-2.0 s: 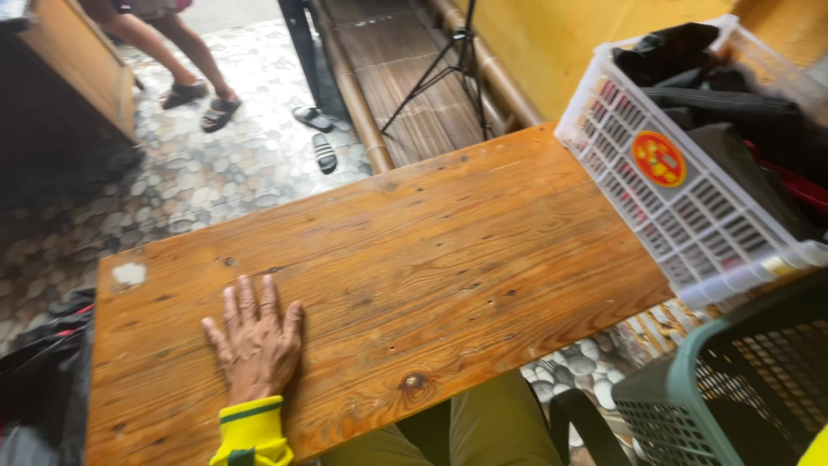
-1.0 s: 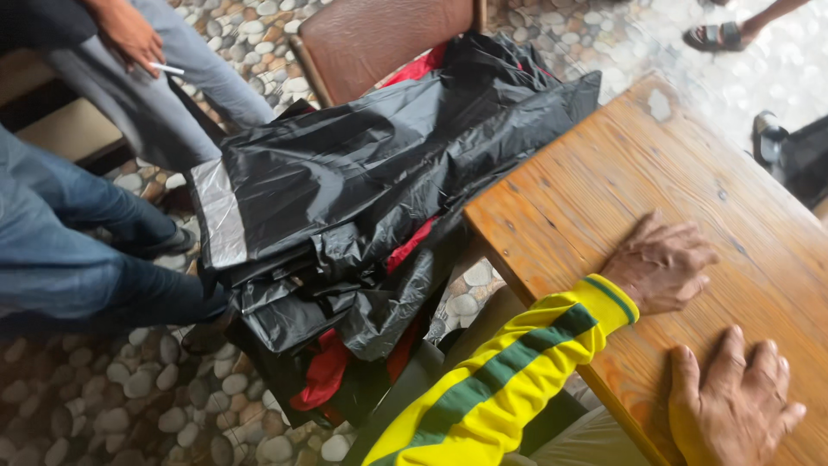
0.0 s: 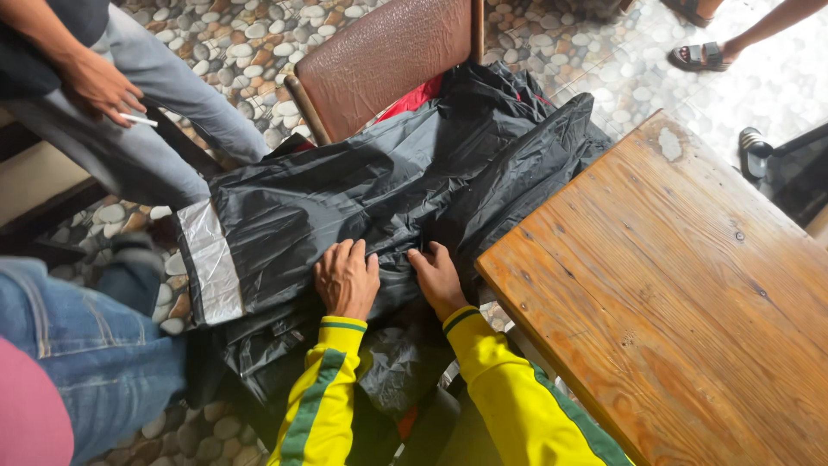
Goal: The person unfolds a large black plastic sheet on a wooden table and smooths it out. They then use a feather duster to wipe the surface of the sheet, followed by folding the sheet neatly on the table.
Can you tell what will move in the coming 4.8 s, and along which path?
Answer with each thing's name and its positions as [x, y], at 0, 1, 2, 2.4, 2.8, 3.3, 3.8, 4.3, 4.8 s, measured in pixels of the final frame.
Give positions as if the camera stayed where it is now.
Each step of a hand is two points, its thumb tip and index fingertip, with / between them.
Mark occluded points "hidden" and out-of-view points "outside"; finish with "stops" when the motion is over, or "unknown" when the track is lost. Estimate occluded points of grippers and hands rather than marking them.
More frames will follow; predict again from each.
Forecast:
black plastic sheet with silver stripe: [388, 207] [372, 226] [355, 265] [354, 257] [349, 258] [351, 246] [720, 311] outside outside
left hand: [373, 265]/[363, 247] [363, 283]/[362, 288] [292, 371]/[315, 352] [194, 430]/[229, 374] [203, 405]/[223, 366] [161, 392]/[176, 349] [466, 295]/[528, 281] [713, 367]/[713, 365] [704, 401]/[683, 423]
right hand: [410, 257]/[430, 249] [424, 219]/[428, 236] [403, 257]/[402, 258] [408, 266]/[405, 247] [423, 248]/[427, 250] [434, 272]/[438, 219] outside outside outside

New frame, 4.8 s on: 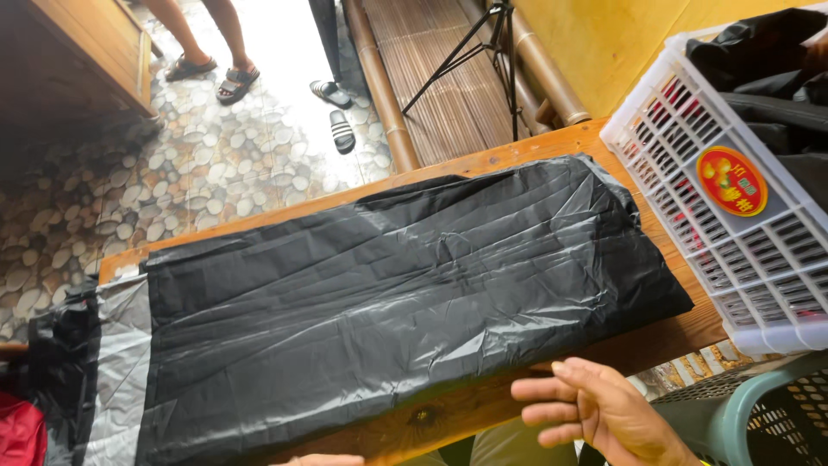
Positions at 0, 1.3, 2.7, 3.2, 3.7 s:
black plastic sheet with silver stripe: [388, 304] [378, 309] [394, 346] [395, 349] [385, 336]
left hand: [277, 427]/[325, 419] [467, 461]/[459, 418] unknown
right hand: [558, 369]/[550, 386] [567, 208]/[579, 164] outside/[692, 462] [604, 464]/[594, 398] [452, 356]/[459, 288]

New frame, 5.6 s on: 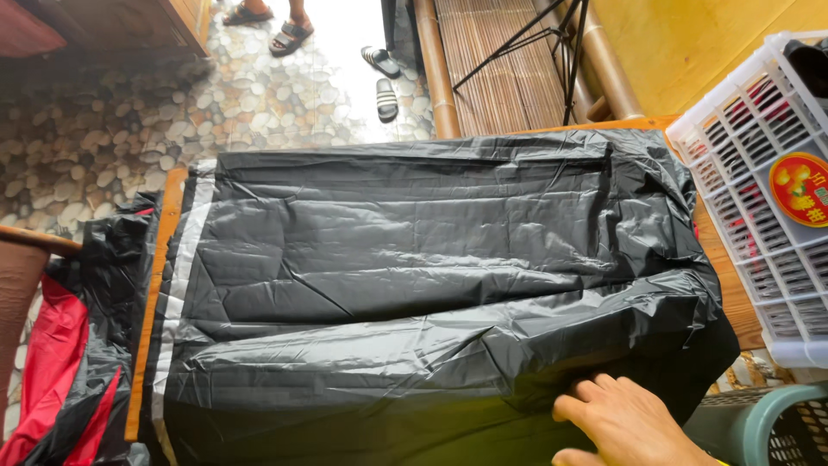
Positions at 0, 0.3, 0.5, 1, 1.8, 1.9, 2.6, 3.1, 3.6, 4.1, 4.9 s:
black plastic sheet with silver stripe: [433, 304] [441, 303] [446, 294] [447, 276] [444, 282] [442, 282] [433, 289] [439, 279] [445, 282] stops
right hand: [559, 457]/[569, 431] [495, 395]/[509, 339] [486, 296]/[514, 228] [536, 234]/[557, 188] [527, 182]/[544, 148] [569, 180]/[595, 137] [609, 210]/[640, 172] [593, 197]/[646, 129] [572, 213]/[601, 184] [574, 210]/[612, 171] [566, 204]/[594, 178]

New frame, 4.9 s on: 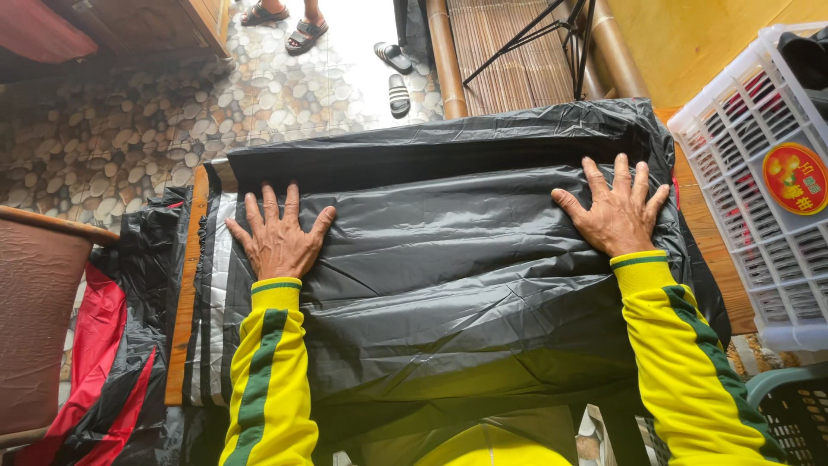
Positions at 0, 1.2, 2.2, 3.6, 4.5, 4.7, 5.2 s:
feather duster with green handle: hidden hidden hidden outside hidden hidden [451, 201]
left hand: [330, 213]/[294, 194] [329, 216]/[291, 191] [332, 216]/[294, 192] outside outside [738, 243]/[766, 179] [399, 208]/[374, 173]
right hand: [557, 193]/[587, 169] [557, 198]/[587, 165] [557, 199]/[586, 167] outside unknown

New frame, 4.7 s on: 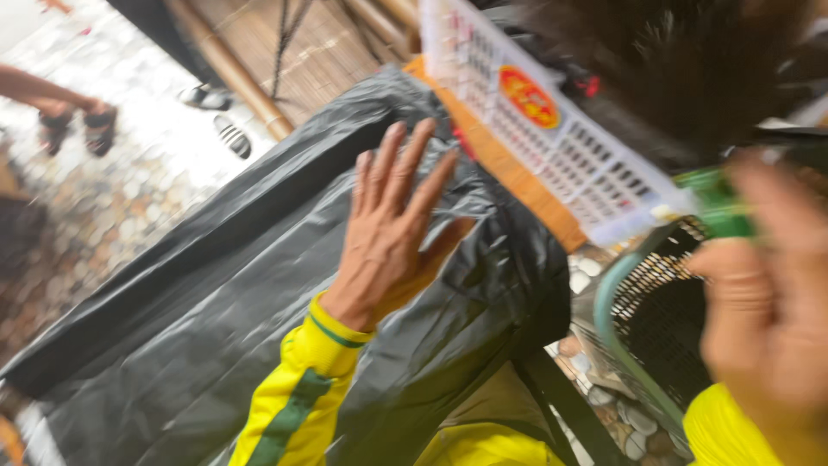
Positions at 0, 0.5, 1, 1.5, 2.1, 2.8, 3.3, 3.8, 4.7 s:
feather duster with green handle: hidden [213, 319] [356, 162] [231, 298] [169, 327] [165, 354] [111, 392] [124, 357] [144, 322]
left hand: [470, 230]/[449, 161] [199, 328]/[154, 306] [204, 329]/[161, 300] [204, 329]/[161, 304] [183, 327]/[151, 305] [274, 404]/[216, 371] [172, 456]/[159, 422] [196, 443]/[168, 405] [195, 374]/[170, 350]

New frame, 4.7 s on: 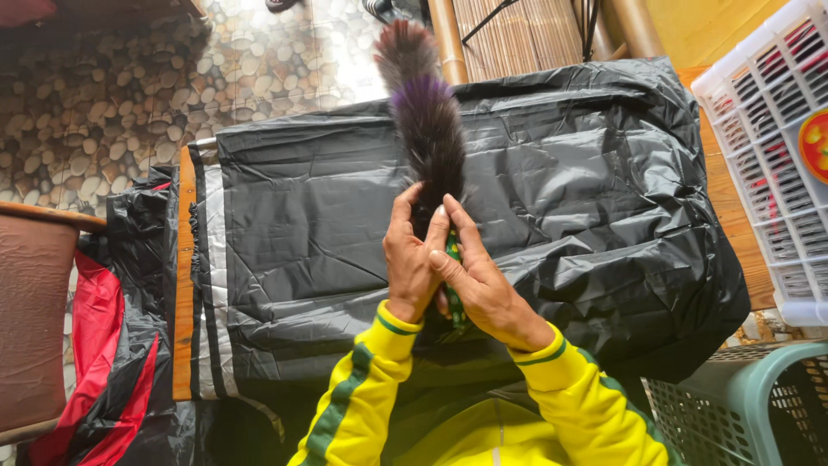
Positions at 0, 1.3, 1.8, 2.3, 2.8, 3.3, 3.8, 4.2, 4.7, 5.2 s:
feather duster with green handle: [433, 149] [521, 175] [498, 151] [380, 180] [377, 197] [273, 186] [253, 228] [448, 202] [266, 205] [473, 153]
left hand: [435, 215]/[419, 185] [404, 204]/[381, 169] [402, 204]/[379, 169] [414, 201]/[364, 170] [389, 281]/[375, 242] [323, 288]/[307, 253] [271, 303]/[267, 282] [413, 297]/[414, 253] [321, 275]/[300, 253] [423, 251]/[410, 212]
right hand: [432, 266]/[445, 206] [561, 276]/[557, 242] [525, 274]/[532, 225] [406, 297]/[401, 257] [476, 234]/[485, 205] [477, 234]/[487, 204] [479, 234]/[488, 204] [477, 235]/[487, 204] [465, 243]/[480, 211] [520, 273]/[512, 225]

